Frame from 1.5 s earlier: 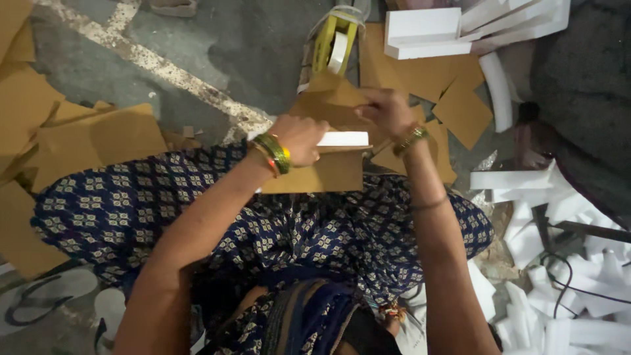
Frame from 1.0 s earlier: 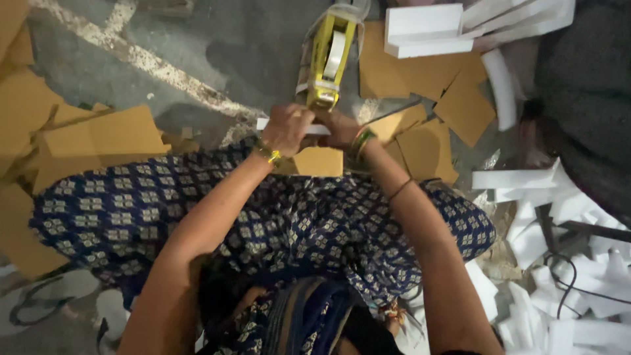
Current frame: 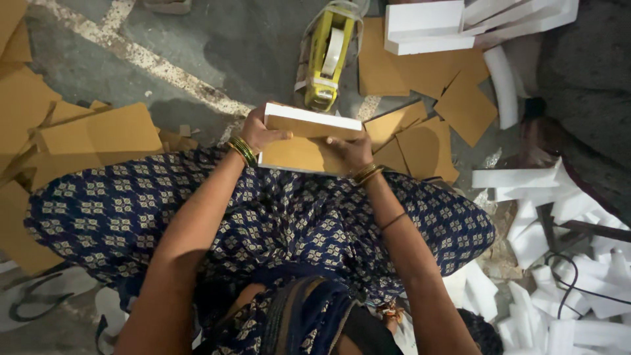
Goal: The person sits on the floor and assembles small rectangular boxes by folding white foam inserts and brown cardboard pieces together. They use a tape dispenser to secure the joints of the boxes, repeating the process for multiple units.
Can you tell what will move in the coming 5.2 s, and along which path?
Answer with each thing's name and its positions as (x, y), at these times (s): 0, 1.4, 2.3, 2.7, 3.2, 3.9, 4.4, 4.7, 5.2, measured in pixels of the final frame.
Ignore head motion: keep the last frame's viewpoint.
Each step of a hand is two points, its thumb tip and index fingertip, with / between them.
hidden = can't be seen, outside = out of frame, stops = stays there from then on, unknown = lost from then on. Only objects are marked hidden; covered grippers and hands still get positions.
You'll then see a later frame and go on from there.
L-shaped white foam piece with brown cardboard lining: (310, 140) (295, 149) (288, 147) (286, 152) (288, 154) (284, 151) (284, 147) (283, 148) (284, 154)
left hand: (292, 135)/(288, 111) (306, 133)/(300, 110) (316, 143)/(315, 122) (312, 142)/(313, 116) (317, 146)/(314, 119) (314, 145)/(318, 127) (316, 140)/(314, 117) (320, 144)/(311, 119) (308, 143)/(314, 125)
right hand: (327, 142)/(335, 121) (312, 149)/(321, 130) (318, 150)/(318, 135) (317, 153)/(317, 140) (317, 156)/(317, 143) (331, 89)/(331, 92) (318, 150)/(320, 147) (333, 144)/(336, 141) (324, 126)/(322, 126)

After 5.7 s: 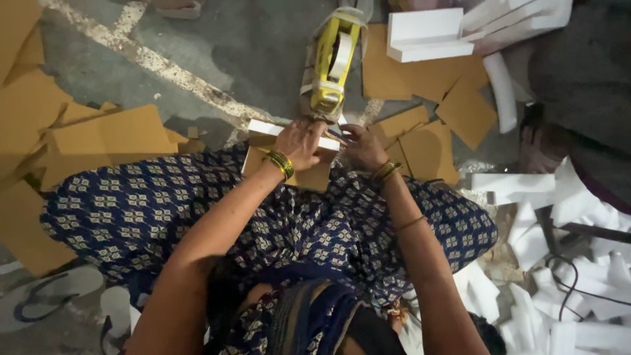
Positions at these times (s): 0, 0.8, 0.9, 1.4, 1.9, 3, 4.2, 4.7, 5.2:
L-shaped white foam piece with brown cardboard lining: (290, 155) (330, 153) (329, 157) (326, 156) (331, 152) (333, 157) (333, 161) (335, 142) (302, 155)
left hand: (320, 156)/(321, 126) (305, 135)/(308, 119) (310, 136)/(311, 122) (310, 137)/(313, 118) (311, 145)/(310, 123) (310, 139)/(305, 126) (308, 156)/(304, 145) (319, 130)/(319, 113) (319, 144)/(323, 135)
right hand: (340, 150)/(338, 132) (360, 138)/(358, 125) (355, 107)/(356, 104) (327, 134)/(325, 133) (308, 148)/(309, 149) (320, 113)/(328, 120) (318, 154)/(317, 133) (362, 138)/(365, 136) (339, 89)/(338, 91)

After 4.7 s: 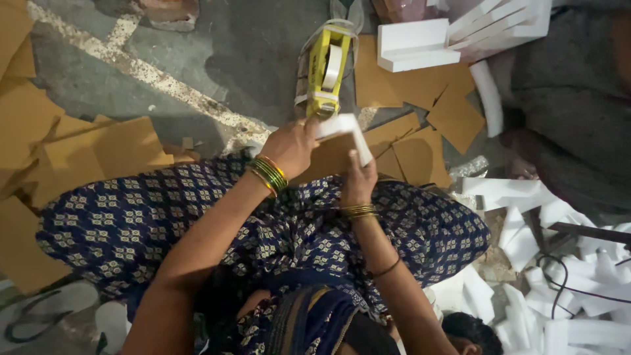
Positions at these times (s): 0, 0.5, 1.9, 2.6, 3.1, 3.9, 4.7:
L-shaped white foam piece with brown cardboard lining: (328, 151) (296, 164) (285, 168) (317, 157) (326, 168) stops
left hand: (313, 139)/(312, 123) (313, 153)/(316, 143) (311, 163)/(313, 138) (294, 147)/(295, 125) (307, 148)/(308, 135) (310, 153)/(309, 134) (304, 150)/(300, 124)
right hand: (355, 146)/(357, 143) (330, 98)/(329, 101) (318, 160)/(315, 156) (346, 160)/(348, 141) (327, 100)/(329, 102) (310, 161)/(310, 158) (307, 128)/(311, 119)

